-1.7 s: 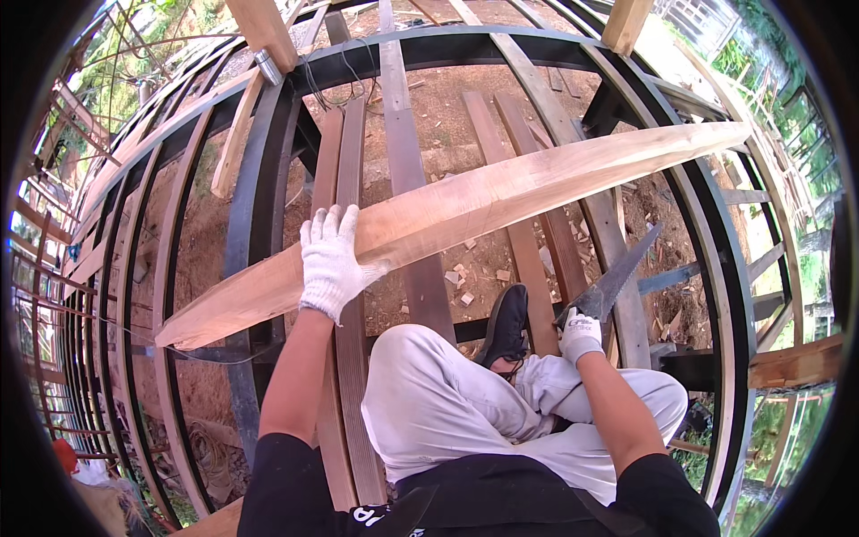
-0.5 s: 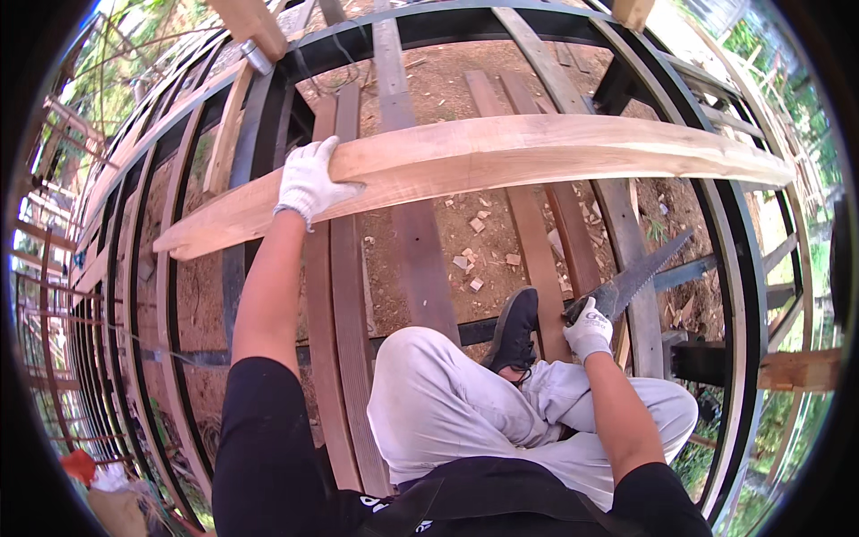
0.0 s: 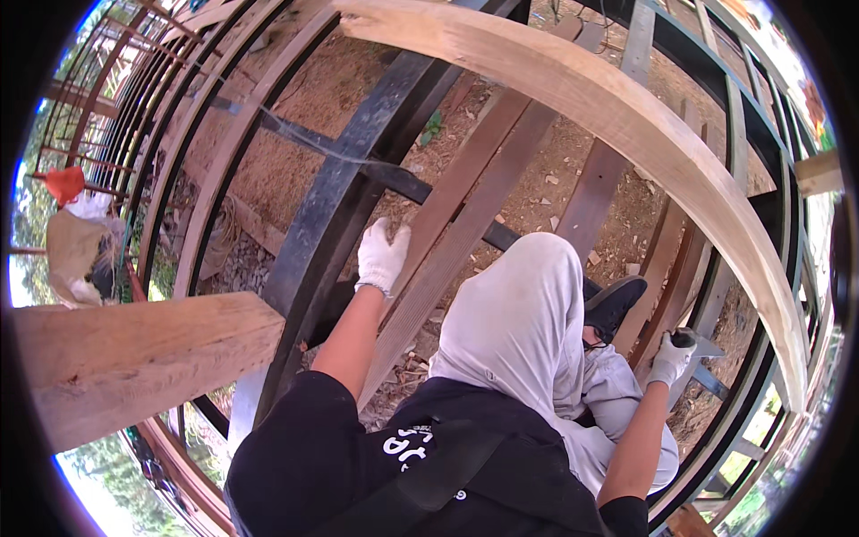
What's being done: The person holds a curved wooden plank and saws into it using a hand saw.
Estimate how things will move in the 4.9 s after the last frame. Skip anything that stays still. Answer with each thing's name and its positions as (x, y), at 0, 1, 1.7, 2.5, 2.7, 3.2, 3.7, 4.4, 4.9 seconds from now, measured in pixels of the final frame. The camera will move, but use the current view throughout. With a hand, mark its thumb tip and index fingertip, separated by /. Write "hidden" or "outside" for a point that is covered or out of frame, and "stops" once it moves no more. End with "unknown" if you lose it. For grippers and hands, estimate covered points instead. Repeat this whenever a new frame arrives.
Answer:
long pale wooden plank: (611, 107) (611, 107) (611, 107) (657, 163) (651, 166) (617, 205) (638, 234) (691, 241) (706, 200)
hand saw: (701, 346) hidden (714, 340) (678, 333) stops
left hand: (411, 226)/(390, 218) (394, 278)/(386, 279) (397, 249)/(381, 234) (565, 53)/(530, 54) (554, 59)/(519, 62) (527, 169)/(505, 124) (468, 202)/(466, 142) (481, 177)/(488, 116) (578, 119)/(584, 70)

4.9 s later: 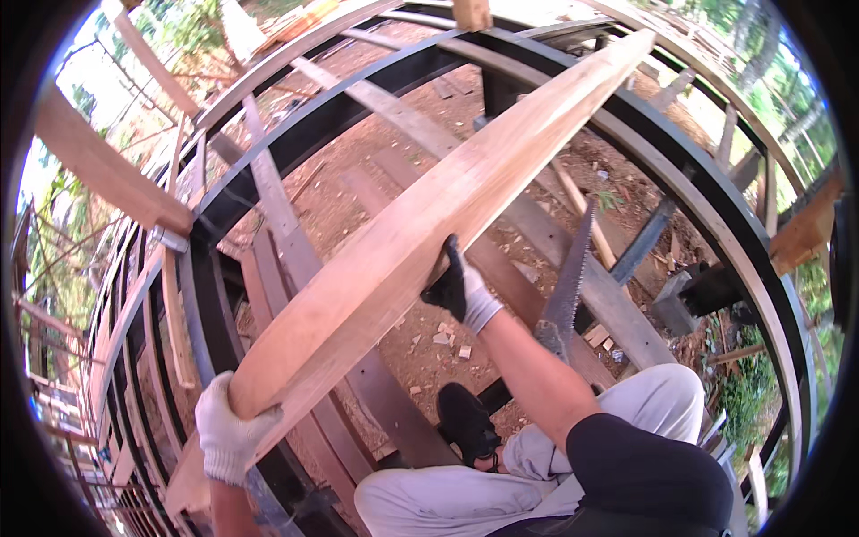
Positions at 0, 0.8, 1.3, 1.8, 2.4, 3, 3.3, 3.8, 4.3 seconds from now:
long pale wooden plank: (416, 235) (347, 293) (372, 244) (373, 216) (316, 280) (407, 213) (432, 210) (351, 248) (367, 231)
hand saw: (564, 298) (564, 294) (566, 307) (558, 313) (568, 289) (787, 277) (619, 250) (439, 301) (453, 302)
left hand: (275, 411)/(235, 381) (292, 378)/(252, 353) (270, 349)/(235, 324) (220, 311)/(226, 311) (266, 338)/(227, 305) (258, 335)/(223, 299) (260, 344)/(225, 315) (314, 229)/(302, 218) (367, 245)/(334, 211)
right hand: (450, 234)/(425, 255) (516, 385)/(519, 350) (535, 399)/(535, 366) (514, 400)/(520, 369) (543, 365)/(558, 333) (765, 447)/(804, 415) (647, 427)/(683, 384) (471, 380)/(477, 358) (485, 383)/(493, 354)

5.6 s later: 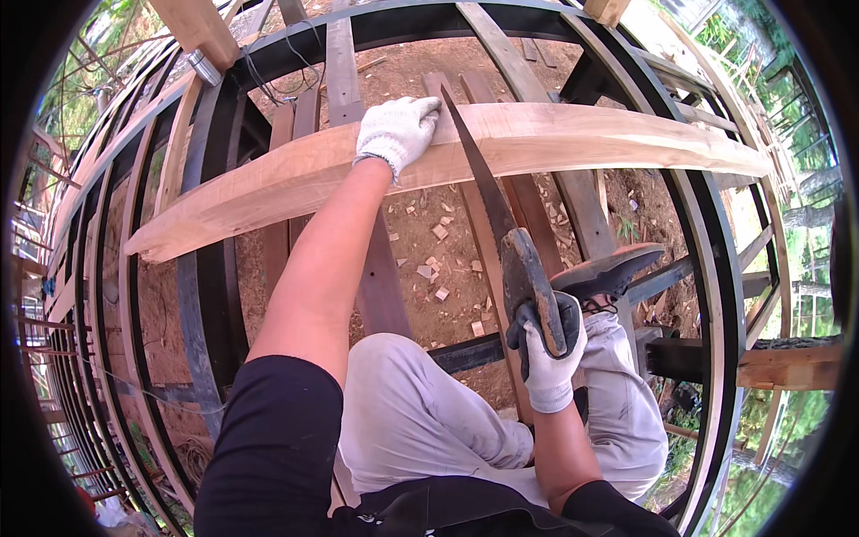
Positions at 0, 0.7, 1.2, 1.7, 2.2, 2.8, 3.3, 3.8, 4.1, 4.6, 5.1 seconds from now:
long pale wooden plank: (450, 144) (447, 147) (448, 147) (447, 147) (446, 147) (446, 150) (446, 150) (443, 147) (445, 150) (448, 147) (379, 182)
hand saw: (506, 231) (504, 216) (500, 199) (494, 180) (483, 161) (478, 145) (468, 126) (495, 189) (467, 122) (462, 123) (512, 290)
right hand: (521, 322)/(533, 299) (530, 310)/(540, 283) (528, 285)/(537, 263) (522, 263)/(530, 242) (506, 225)/(514, 220) (502, 203)/(512, 198) (488, 170)/(498, 164) (520, 276)/(532, 262) (475, 165)/(488, 154) (466, 174)/(487, 136) (511, 408)/(547, 338)

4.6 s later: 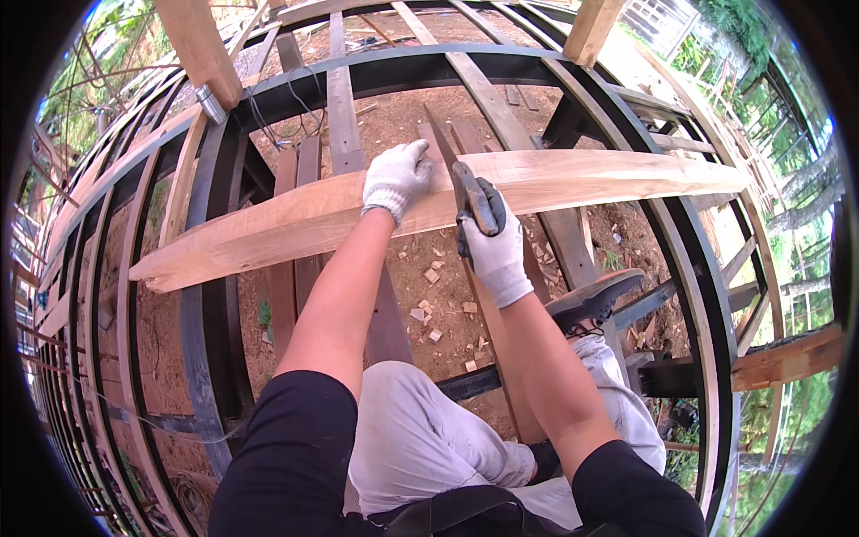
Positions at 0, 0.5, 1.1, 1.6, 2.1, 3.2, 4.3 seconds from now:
long pale wooden plank: (443, 193) (389, 223) (389, 223) (389, 223) (438, 199) (435, 194) (431, 193)
hand saw: (456, 172) (508, 307) (446, 383) (449, 403) (500, 269) (467, 196) (470, 208)
left hand: (425, 160)/(423, 144) (409, 246)/(380, 200) (378, 337)/(358, 326) (351, 323)/(323, 288) (414, 207)/(391, 152) (417, 207)/(401, 157) (414, 208)/(397, 159)
right hand: (461, 217)/(477, 182) (514, 412)/(540, 348) (488, 497)/(502, 447) (525, 493)/(526, 438) (520, 353)/(536, 307) (483, 250)/(496, 216) (486, 269)/(500, 236)

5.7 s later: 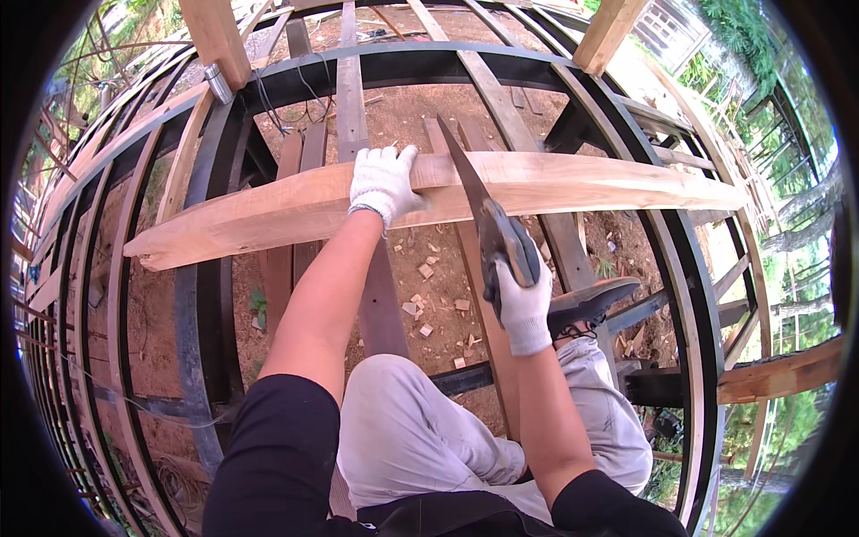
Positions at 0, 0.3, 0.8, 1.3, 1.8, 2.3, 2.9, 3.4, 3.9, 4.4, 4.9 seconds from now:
hand saw: (481, 201) (484, 195) (501, 255) (480, 185) (471, 163) (487, 216) (503, 249) (485, 229) (477, 165) (484, 187) (500, 265)
right hand: (491, 262)/(507, 229) (498, 255)/(514, 222) (518, 326)/(535, 283) (490, 237)/(505, 210) (481, 203)/(490, 179) (507, 281)/(522, 246) (521, 320)/(536, 278) (506, 299)/(520, 261) (486, 208)/(501, 184) (492, 243)/(505, 213) (514, 334)/(530, 293)

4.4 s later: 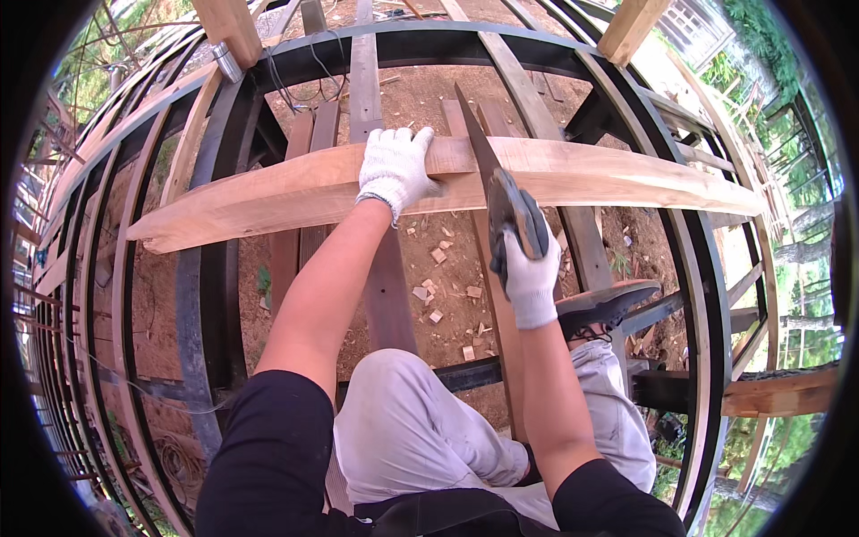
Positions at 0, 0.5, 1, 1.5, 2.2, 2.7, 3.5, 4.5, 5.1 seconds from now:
long pale wooden plank: (459, 175) (448, 173) (448, 175) (461, 173) (463, 173) (458, 173) (457, 175) (450, 184) (466, 246)
hand saw: (493, 175) (507, 259) (486, 209) (487, 156) (488, 160) (492, 201) (482, 161) (475, 170) (499, 248)
left hand: (436, 187)/(425, 131) (429, 187)/(417, 134) (428, 185)/(416, 132) (438, 186)/(425, 133) (436, 185)/(423, 133) (435, 185)/(422, 133) (437, 186)/(425, 135) (429, 199)/(416, 146) (439, 278)/(422, 214)
right hand: (500, 235)/(515, 203) (519, 332)/(538, 289) (496, 277)/(517, 241) (494, 209)/(510, 181) (486, 215)/(504, 185) (495, 268)/(518, 230) (482, 210)/(501, 185) (478, 221)/(498, 188) (506, 317)/(527, 270)

